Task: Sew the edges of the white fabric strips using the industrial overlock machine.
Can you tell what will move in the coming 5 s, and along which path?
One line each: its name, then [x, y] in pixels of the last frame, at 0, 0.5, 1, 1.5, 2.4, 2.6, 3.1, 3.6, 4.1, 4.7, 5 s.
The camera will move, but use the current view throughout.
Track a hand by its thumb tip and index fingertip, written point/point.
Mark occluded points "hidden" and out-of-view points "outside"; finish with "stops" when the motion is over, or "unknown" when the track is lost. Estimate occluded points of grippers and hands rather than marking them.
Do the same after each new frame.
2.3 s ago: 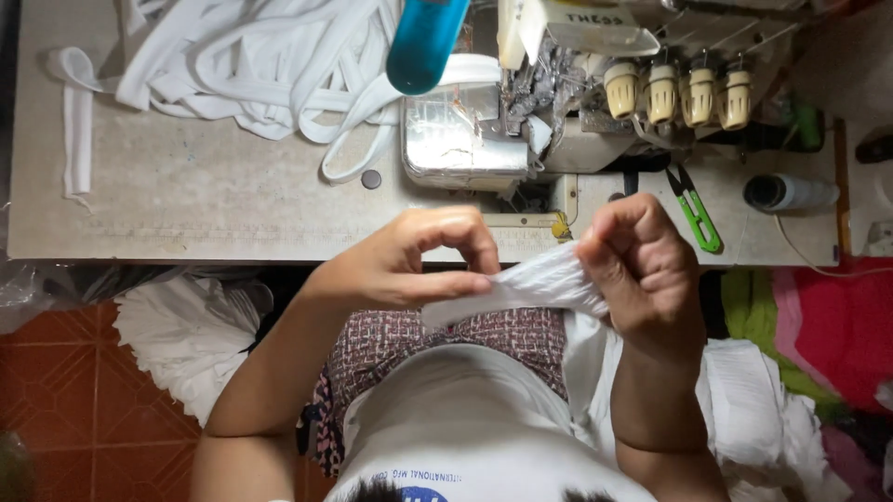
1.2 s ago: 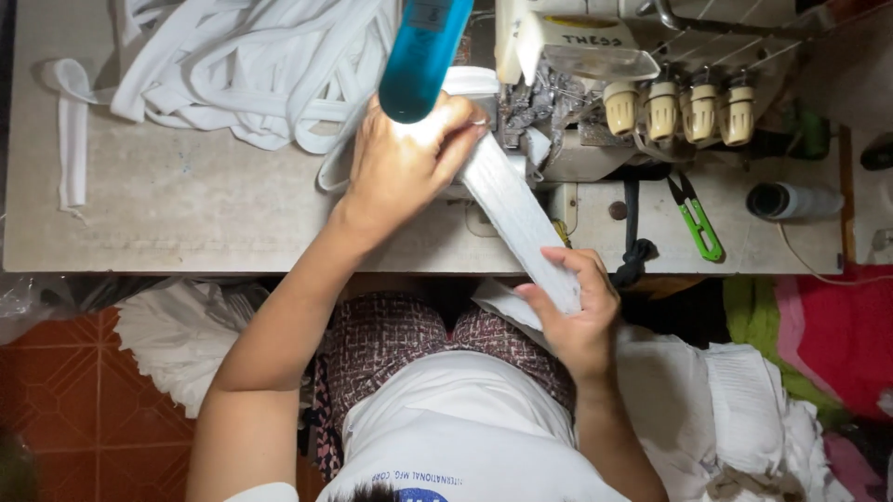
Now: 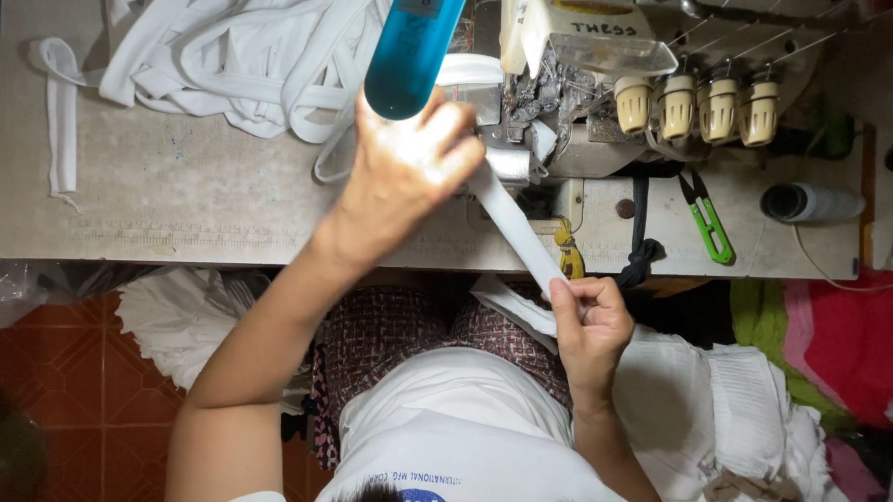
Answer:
white fabric strip: [530, 251] [493, 290] [498, 287] [487, 274] [513, 251] [510, 241] [501, 238] [504, 250] [505, 249] stops
left hand: [450, 133]/[466, 143] [474, 223]/[520, 169] [481, 209]/[515, 164] [492, 239]/[511, 184] [472, 340]/[479, 305] [485, 349]/[489, 316] [491, 351]/[480, 322] [479, 296]/[481, 275] [466, 190]/[516, 182] [456, 210]/[521, 206] [445, 210]/[521, 204]
right hand: [557, 284]/[565, 291] [484, 328]/[482, 329] [495, 327]/[503, 335] [498, 268]/[493, 284] [496, 351]/[502, 355] [487, 357]/[489, 358] [483, 365]/[483, 342] [500, 369]/[501, 374] [494, 345]/[490, 350] [496, 316]/[483, 321] [495, 307]/[487, 305]

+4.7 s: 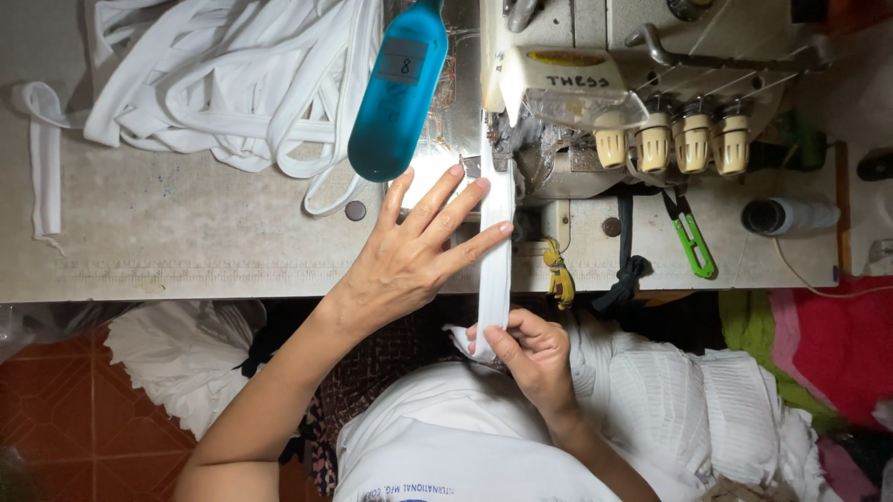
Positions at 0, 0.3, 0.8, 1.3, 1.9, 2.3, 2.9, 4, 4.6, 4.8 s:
white fabric strip: [495, 258] [494, 257] [489, 237] [493, 240] [493, 224] [496, 224] [494, 221] [491, 156] [479, 76] [480, 53]
left hand: [444, 228]/[508, 222] [433, 227]/[508, 220] [453, 235]/[499, 215] [453, 283]/[504, 265] [478, 365]/[493, 321] [482, 345]/[504, 338] [458, 216]/[495, 197] [467, 213]/[484, 194] [487, 217]/[515, 160] [463, 198]/[495, 156]
right hand: [488, 331]/[476, 336] [487, 321]/[479, 319] [481, 311]/[469, 290] [480, 359]/[468, 347] [480, 357]/[476, 334] [498, 343]/[482, 344] [488, 349]/[483, 351] [494, 208]/[488, 223] [539, 180]/[529, 230] [549, 251]/[543, 298]

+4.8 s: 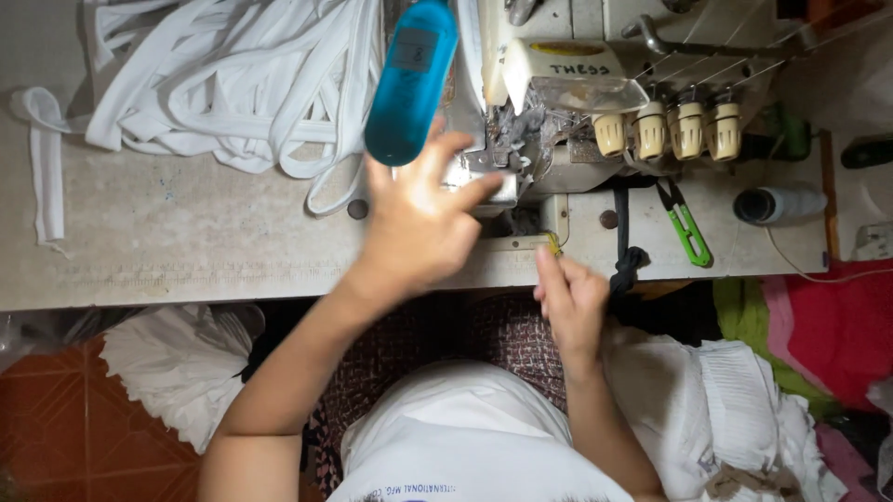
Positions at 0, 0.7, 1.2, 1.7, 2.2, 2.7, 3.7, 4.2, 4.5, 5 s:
white fabric strip: [470, 63] [326, 93] [447, 120] stops
white fabric strip: hidden hidden [567, 398] [435, 341] [349, 308] [495, 273] [527, 278] [520, 287] [502, 305] [493, 307]
left hand: [458, 202]/[488, 161] [260, 68]/[240, 69] [560, 407]/[584, 341] [379, 329]/[369, 327] [228, 270]/[205, 260] [493, 225]/[510, 211] [439, 207]/[434, 203] [436, 161]/[439, 179] [451, 251]/[467, 203] [477, 220]/[501, 173]
right hand: [543, 252]/[538, 298] [591, 369]/[606, 362] [573, 398]/[571, 394] [486, 365]/[472, 331] [483, 361]/[534, 345] [482, 303]/[471, 290] [570, 317]/[574, 318] [555, 329]/[566, 343] [514, 348]/[517, 345] [486, 363]/[505, 364]

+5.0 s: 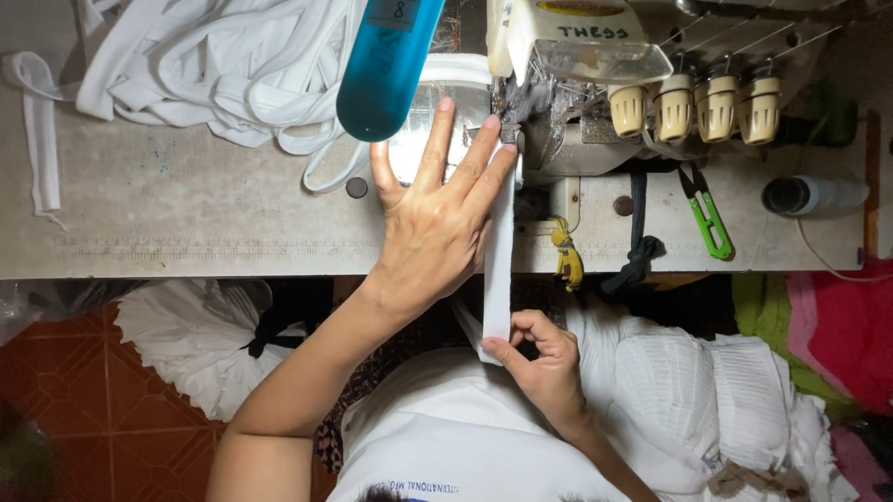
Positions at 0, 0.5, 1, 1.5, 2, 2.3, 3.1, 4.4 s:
white fabric strip: [497, 286] [499, 269] [501, 231] [506, 208] [505, 215] [504, 215] [509, 226] [511, 215]
left hand: [483, 194]/[511, 145] [463, 212]/[503, 162] [475, 216]/[501, 169] [483, 233]/[502, 174] [485, 335]/[487, 301] [483, 330]/[482, 307] [471, 166]/[512, 143] [468, 188]/[514, 166]
right hand: [488, 342]/[507, 344] [492, 318]/[507, 323] [499, 251]/[516, 240] [495, 251]/[516, 225] [480, 337]/[486, 334] [484, 339]/[497, 339] [492, 355]/[515, 366] [486, 291]/[521, 307]

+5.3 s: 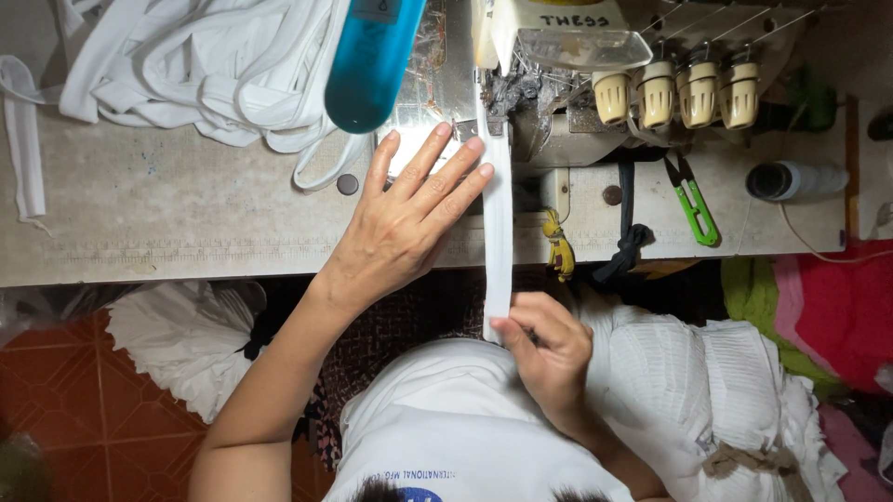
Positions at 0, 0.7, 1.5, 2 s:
white fabric strip: [498, 223] [494, 198] [490, 160] [474, 62]
left hand: [439, 199]/[487, 169] [457, 204]/[489, 187] [448, 215]/[489, 176] [490, 207]/[517, 156]
right hand: [494, 322]/[502, 332] [491, 268]/[503, 254] [500, 195]/[499, 179] [544, 251]/[540, 238]

